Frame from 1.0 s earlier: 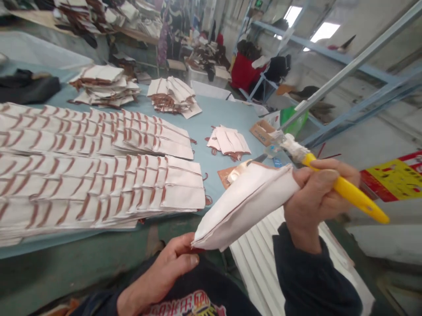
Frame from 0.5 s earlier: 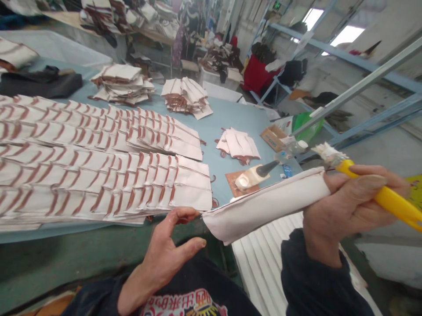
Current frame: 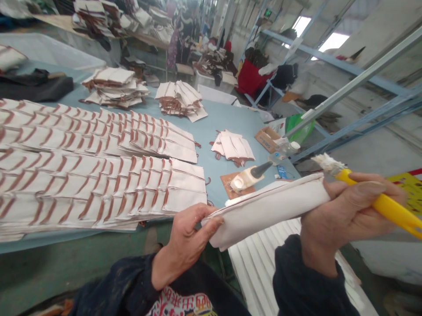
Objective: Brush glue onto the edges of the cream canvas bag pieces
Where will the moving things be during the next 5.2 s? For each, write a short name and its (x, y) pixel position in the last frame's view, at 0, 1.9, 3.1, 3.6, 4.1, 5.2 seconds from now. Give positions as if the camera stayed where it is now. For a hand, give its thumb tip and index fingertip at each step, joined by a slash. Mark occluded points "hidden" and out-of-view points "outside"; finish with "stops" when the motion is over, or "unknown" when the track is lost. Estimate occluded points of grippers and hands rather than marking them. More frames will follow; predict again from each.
yellow-handled glue brush: (371, 195) outside (416, 264) outside hidden (310, 205)
bunch of cream canvas bag pieces with brown trim: (267, 209) (295, 256) (301, 309) (320, 301) hidden (255, 245)
left hand: (219, 216)/(219, 223) (226, 223)/(223, 230) (211, 210)/(185, 238) (233, 225)/(223, 242) (216, 185)/(263, 220) (235, 237)/(218, 267)
right hand: (383, 185)/(347, 182) outside/(369, 210) outside/(371, 256) outside/(364, 253) unknown

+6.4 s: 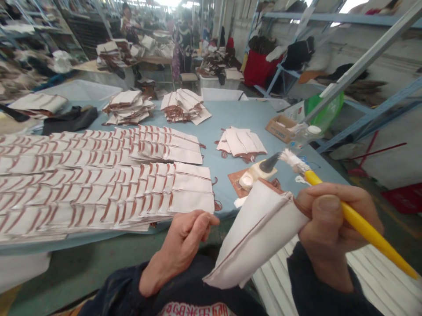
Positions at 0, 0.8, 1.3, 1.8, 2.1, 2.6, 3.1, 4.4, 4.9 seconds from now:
yellow-handled glue brush: (343, 209) (369, 214) (369, 223) (359, 241) (338, 284) (285, 233) (251, 216) (315, 270) (292, 257)
bunch of cream canvas bag pieces with brown trim: (256, 235) (270, 245) (273, 256) (283, 282) (268, 291) (260, 294) (240, 266) (238, 243) (232, 236)
left hand: (208, 215)/(210, 233) (199, 223)/(205, 253) (209, 251)/(216, 217) (199, 227)/(204, 233) (254, 287)/(260, 213) (239, 274)/(239, 253) (234, 257)/(229, 258) (221, 242)/(220, 244) (214, 235)/(222, 235)
right hand: (317, 194)/(302, 195) (341, 205)/(322, 201) (337, 212)/(322, 207) (324, 231)/(300, 227) (311, 299)/(278, 263) (263, 228)/(251, 224) (233, 214)/(228, 216) (309, 253)/(288, 260) unknown

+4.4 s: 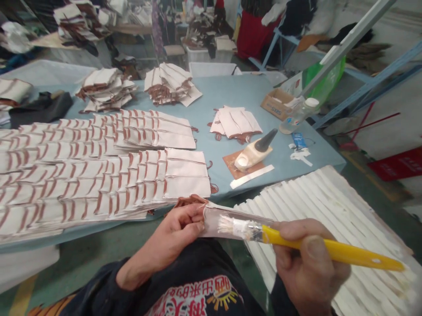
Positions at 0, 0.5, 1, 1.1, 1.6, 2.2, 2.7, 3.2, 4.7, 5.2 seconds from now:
yellow-handled glue brush: (310, 247) (286, 235) (265, 225) (273, 221) (267, 247) (258, 254) (250, 262) (281, 231) (257, 208) (264, 240)
bunch of cream canvas bag pieces with brown trim: (231, 224) (223, 219) (217, 220) (218, 220) (218, 215) (215, 213) (213, 203) (204, 198) (203, 215) (216, 241)
left hand: (213, 225)/(213, 226) (204, 220)/(213, 219) (202, 215)/(199, 215) (203, 215)/(203, 214) (205, 211)/(210, 207) (204, 211)/(211, 203) (200, 213)/(207, 213) (197, 222)/(211, 227) (200, 234)/(193, 250) (194, 222)/(195, 243)

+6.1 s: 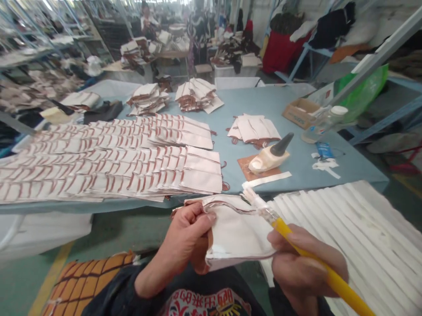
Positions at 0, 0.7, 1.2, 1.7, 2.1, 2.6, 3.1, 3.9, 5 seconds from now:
yellow-handled glue brush: (303, 249) (285, 219) (269, 237) (300, 258) (293, 250) (282, 254) (287, 208) (258, 203) (300, 243)
bunch of cream canvas bag pieces with brown trim: (234, 233) (228, 236) (220, 240) (206, 220) (210, 222) (211, 220) (226, 230) (232, 233) hidden
left hand: (227, 216)/(220, 216) (215, 227)/(211, 234) (214, 228)/(211, 240) (209, 246)/(208, 268) (209, 249)/(224, 251) (210, 246)/(227, 247) (211, 247)/(225, 259) (225, 235)/(217, 241) unknown
right hand: (294, 247)/(282, 238) (270, 209)/(253, 217) (255, 226)/(242, 230) (270, 242)/(260, 249) (265, 237)/(257, 251) (264, 239)/(251, 253) (289, 199)/(275, 208) (249, 200)/(242, 194) (268, 232)/(259, 235)

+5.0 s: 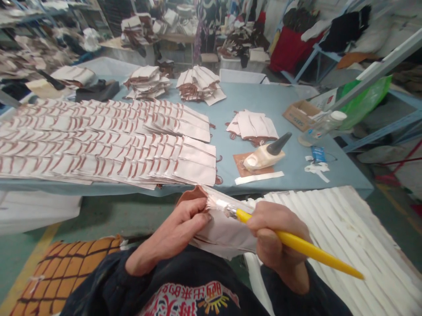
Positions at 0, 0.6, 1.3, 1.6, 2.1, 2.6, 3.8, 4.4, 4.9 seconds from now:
yellow-handled glue brush: (280, 235) (295, 230) (280, 226) (283, 202) (252, 190) (240, 193) (237, 207) (230, 226) (214, 242)
bunch of cream canvas bag pieces with brown trim: hidden (207, 199) (217, 203) (216, 205) (209, 210) (199, 202) (196, 210) stops
right hand: (251, 223)/(242, 226) (269, 224)/(258, 226) (269, 217)/(258, 229) (279, 194)/(266, 199) (246, 186)/(239, 183) (239, 190)/(232, 185) (226, 200)/(218, 203) (216, 214)/(210, 215) unknown

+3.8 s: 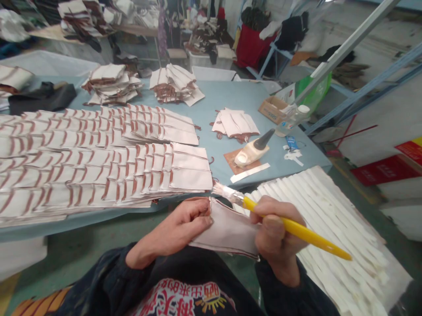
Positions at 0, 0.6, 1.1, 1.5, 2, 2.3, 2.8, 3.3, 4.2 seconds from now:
yellow-handled glue brush: (278, 221) (274, 241) (268, 263) (262, 285) (286, 277) (257, 303) (317, 295) (272, 248) (257, 267)
bunch of cream canvas bag pieces with brown trim: (226, 228) (225, 229) (224, 226) (225, 218) (201, 206) (207, 208) (207, 212) (210, 211) (205, 212)
left hand: (217, 220)/(212, 228) (214, 221)/(204, 229) (215, 223)/(202, 233) (209, 226)/(211, 239) (199, 232)/(204, 246) (197, 235)/(203, 246) (198, 234)/(201, 252) (200, 236)/(207, 249) (196, 235)/(203, 248)
right hand: (267, 217)/(253, 219) (258, 232)/(247, 232) unknown

